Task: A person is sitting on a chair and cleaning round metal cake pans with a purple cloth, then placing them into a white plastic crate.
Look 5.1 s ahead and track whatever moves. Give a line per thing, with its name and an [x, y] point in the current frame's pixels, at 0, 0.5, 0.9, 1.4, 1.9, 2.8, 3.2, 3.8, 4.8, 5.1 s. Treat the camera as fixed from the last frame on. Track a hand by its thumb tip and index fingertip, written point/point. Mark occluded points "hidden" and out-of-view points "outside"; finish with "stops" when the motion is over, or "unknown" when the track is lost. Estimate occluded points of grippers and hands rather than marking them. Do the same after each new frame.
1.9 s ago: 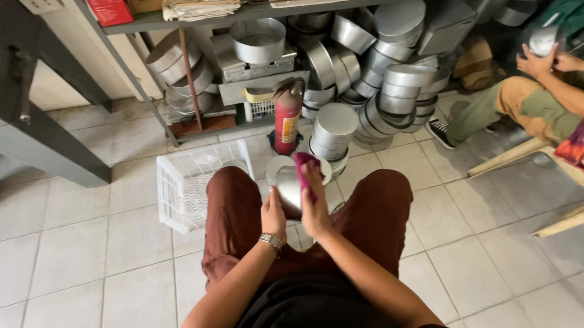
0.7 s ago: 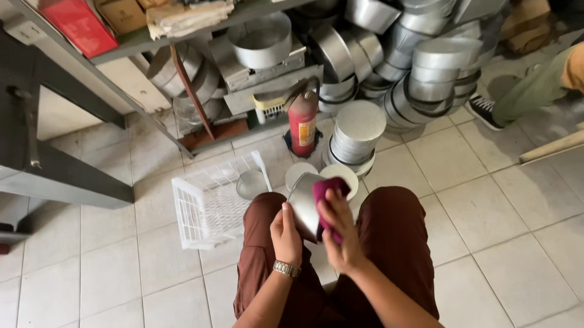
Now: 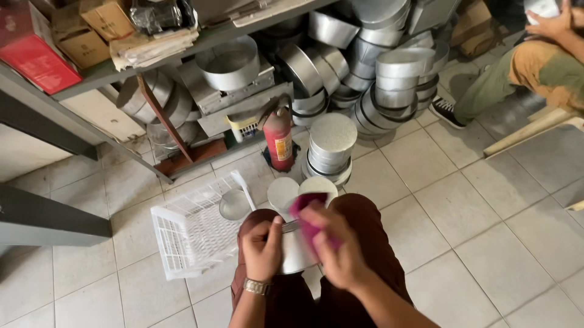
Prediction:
round metal cake pan: [297, 247] [285, 255] [300, 240] [296, 247] [299, 244] [302, 232] [307, 232] [305, 238] [292, 232] [294, 232]
purple cloth: [312, 217] [299, 234] [330, 229] [309, 216] [369, 187] hidden hidden [315, 219] [295, 201] [303, 199]
left hand: [279, 225]/[271, 250] [274, 230]/[270, 255] [258, 228]/[262, 250] [266, 230]/[257, 256] [264, 225]/[258, 251] [266, 228]/[266, 222] [280, 222]/[283, 218] [293, 227]/[294, 233] [273, 219]/[273, 242] [272, 220]/[264, 242]
right hand: [322, 240]/[306, 221] [294, 269]/[287, 242] [332, 211]/[314, 205] [324, 211]/[302, 202] [394, 183]/[376, 166] [330, 210]/[315, 222] [324, 200]/[320, 208] [316, 214]/[304, 213] [306, 217]/[297, 203] [310, 214]/[304, 198]

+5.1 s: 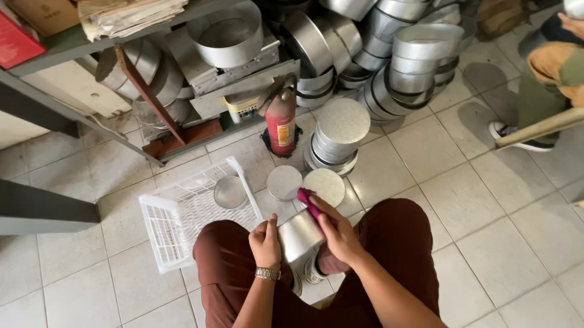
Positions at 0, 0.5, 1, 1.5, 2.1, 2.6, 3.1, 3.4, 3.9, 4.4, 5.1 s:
round metal cake pan: [299, 235] [308, 242] [321, 240] [300, 230] [304, 238] [311, 215] [303, 198] [298, 193] [329, 224] [313, 220] [284, 192]
purple cloth: [312, 204] [330, 220] [339, 211] [347, 208] [325, 214] [338, 191] [338, 181] [329, 223] [337, 206] [344, 192] [295, 194]
left hand: [275, 221]/[267, 246] [281, 227]/[274, 254] [295, 221]/[291, 245] [273, 207]/[271, 228] [291, 219]/[288, 236] [289, 210]/[286, 236] [258, 186]/[269, 210] [258, 195]/[269, 198] [272, 208]/[289, 215] [286, 208]/[289, 226] [262, 197]/[272, 204]
right hand: [321, 222]/[313, 202] [344, 226]/[326, 215] [354, 227]/[341, 203] [361, 192]/[338, 185] [313, 248]/[302, 229] [340, 221]/[334, 190] [357, 176]/[339, 173] [340, 192]/[323, 196] [353, 198]/[337, 201] [358, 185]/[353, 187] [293, 224]/[286, 202]

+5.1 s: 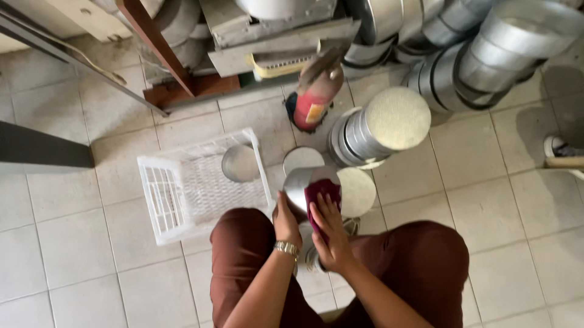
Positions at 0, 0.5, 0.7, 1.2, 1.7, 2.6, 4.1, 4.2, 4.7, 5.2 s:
round metal cake pan: [308, 189] [324, 189] [323, 206] [344, 205] [340, 246] [328, 247] [328, 229] [323, 229] [321, 221] [328, 236]
purple cloth: [323, 200] [321, 215] [356, 206] [338, 247] [379, 250] [403, 232] [327, 278] [330, 265] [346, 210] [328, 225]
left hand: [282, 193]/[289, 197] [296, 202]/[301, 202] [299, 211]/[304, 206] [289, 223]/[311, 208] [313, 249]/[312, 273] [288, 247]/[288, 269] [313, 240]/[296, 212] [312, 241]/[292, 213] [312, 231]/[293, 206] [318, 248]/[305, 215]
right hand: [314, 236]/[311, 209] [307, 252]/[303, 229] [348, 228]/[355, 198] [316, 304]/[313, 267] [404, 292]/[385, 233] [460, 235]/[421, 224] [316, 285]/[323, 279] [334, 262]/[333, 277] [352, 226]/[341, 209] [324, 222]/[319, 217]

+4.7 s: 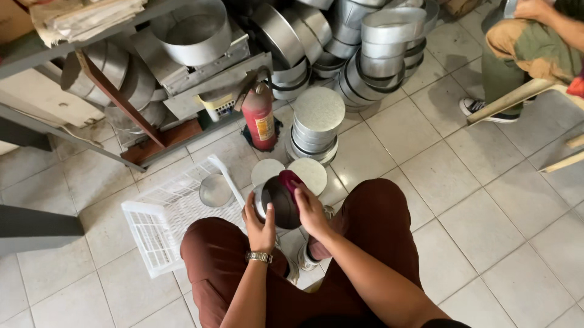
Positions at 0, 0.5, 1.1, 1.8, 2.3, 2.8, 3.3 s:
purple cloth: [290, 183] [286, 205] [267, 191] [274, 188] [278, 197] [290, 188] [280, 211]
left hand: [272, 210]/[253, 198] [277, 219]/[262, 199] [258, 212]/[247, 192] [258, 210]/[251, 192] [262, 212]/[248, 194] [259, 207]/[244, 194] [259, 208]/[249, 193]
right hand: [296, 191]/[290, 187] [279, 200]/[280, 204] [256, 205]/[256, 193] [270, 207]/[270, 194] [286, 215]/[287, 218] [302, 177]/[301, 178] [284, 239]/[286, 227]

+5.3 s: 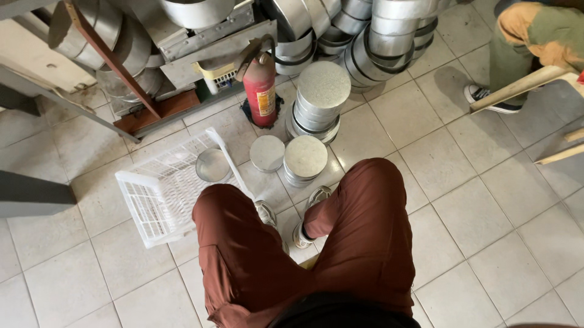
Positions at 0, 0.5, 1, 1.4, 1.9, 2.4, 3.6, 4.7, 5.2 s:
round metal cake pan: hidden hidden [251, 149] [269, 162] [273, 163] [262, 145] [263, 156] [285, 198] [307, 193]
purple cloth: hidden hidden [363, 147] [314, 153] [294, 149] [283, 171] [288, 152] [306, 147] [300, 142]

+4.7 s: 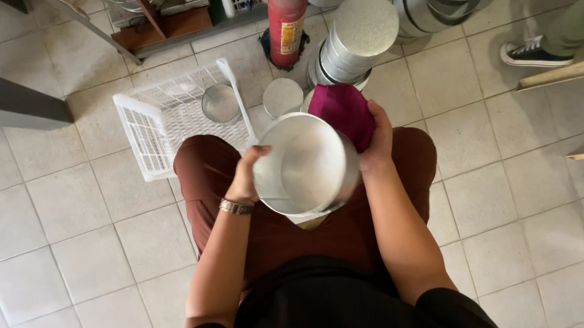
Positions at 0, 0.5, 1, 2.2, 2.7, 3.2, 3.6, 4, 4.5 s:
round metal cake pan: [306, 164] [331, 163] [332, 159] [27, 259] outside outside [197, 108] [253, 117] [273, 106]
purple cloth: [342, 111] [337, 104] [336, 100] hidden hidden outside [349, 133] [263, 85] [302, 81]
left hand: [272, 143]/[284, 143] [300, 147]/[297, 133] [298, 145]/[297, 133] [11, 265]/outside unknown
right hand: [366, 104]/[353, 108] [379, 111]/[350, 110] [377, 105]/[351, 107] unknown

